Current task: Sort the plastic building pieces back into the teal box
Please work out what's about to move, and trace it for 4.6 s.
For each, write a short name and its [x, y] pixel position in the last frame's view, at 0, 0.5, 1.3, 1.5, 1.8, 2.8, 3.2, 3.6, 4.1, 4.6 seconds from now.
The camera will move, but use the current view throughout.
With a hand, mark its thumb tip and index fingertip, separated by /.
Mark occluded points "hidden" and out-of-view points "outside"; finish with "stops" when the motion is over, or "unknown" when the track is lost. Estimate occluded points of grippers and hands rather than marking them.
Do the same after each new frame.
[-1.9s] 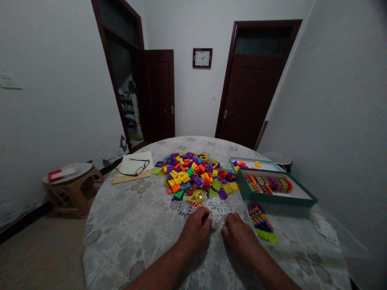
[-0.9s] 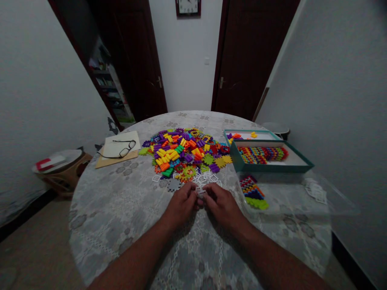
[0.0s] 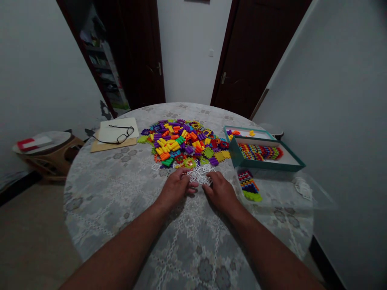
stack of white square frame pieces: [192, 177] [199, 183] [192, 178] [193, 178] [197, 184] [193, 178] [193, 178] [193, 179] [193, 179] [198, 183]
left hand: [192, 176]/[192, 171] [199, 182]/[201, 180] [192, 180]/[193, 171] [193, 179]/[195, 172] [197, 183]/[201, 177] [191, 178]/[194, 170] [191, 179]/[194, 171] [191, 180]/[194, 172] [191, 180]/[195, 172] [197, 182]/[201, 175]
right hand: [205, 184]/[205, 177] [199, 189]/[196, 176] [206, 183]/[204, 183] [205, 180]/[202, 183] [201, 183]/[199, 186] [205, 188]/[206, 182] [205, 187]/[206, 185] [204, 186]/[205, 186] [211, 175]/[207, 176] [204, 181]/[203, 187]

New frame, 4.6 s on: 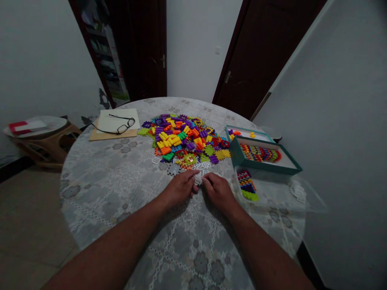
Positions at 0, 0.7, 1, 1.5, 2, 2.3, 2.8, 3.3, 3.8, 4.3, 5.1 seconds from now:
stack of white square frame pieces: [198, 179] [195, 176] [195, 176] [199, 178] [197, 177] [197, 178] [252, 185] [303, 192] [303, 199] stops
left hand: [196, 178]/[201, 172] [194, 178]/[197, 168] [193, 176]/[196, 168] [198, 178]/[199, 171] [203, 178]/[199, 171] [201, 179]/[196, 163] [207, 185]/[206, 174] [208, 186]/[205, 180] [205, 182]/[202, 180] [193, 171]/[193, 170] [195, 181]/[201, 176]
right hand: [204, 178]/[202, 183] [207, 185]/[209, 182] [208, 184]/[208, 183] [203, 179]/[204, 180] [200, 178]/[201, 178] [198, 181]/[198, 173] [245, 187]/[237, 180] [316, 201]/[302, 196] [315, 191]/[307, 186] [217, 180]/[213, 174] [197, 181]/[192, 177]

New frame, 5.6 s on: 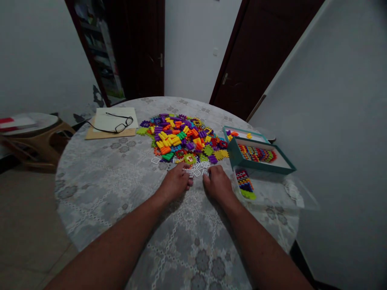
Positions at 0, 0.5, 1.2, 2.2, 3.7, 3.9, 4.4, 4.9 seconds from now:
stack of white square frame pieces: [189, 172] [192, 174] [186, 168] [185, 168] [190, 172] [181, 163] [178, 160] [179, 160]
lime green gear piece: hidden hidden hidden hidden hidden hidden [199, 166] [198, 174]
left hand: [188, 175]/[191, 168] [188, 175]/[194, 169] [184, 170]/[188, 162] [183, 170]/[188, 164] [191, 173]/[196, 169] [181, 164]/[184, 158] [177, 160]/[181, 154] [179, 162]/[182, 154]
right hand: [206, 174]/[208, 172] [200, 177]/[198, 177] [198, 179]/[196, 179] [198, 176]/[197, 172] [192, 173]/[191, 174] [204, 167]/[201, 162] [202, 177]/[198, 171] [205, 181]/[203, 179]

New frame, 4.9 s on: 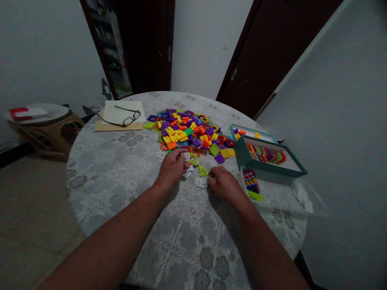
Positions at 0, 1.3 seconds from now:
stack of white square frame pieces: [186, 156] [193, 163]
left hand: [186, 158]/[188, 151] [193, 163]/[197, 158]

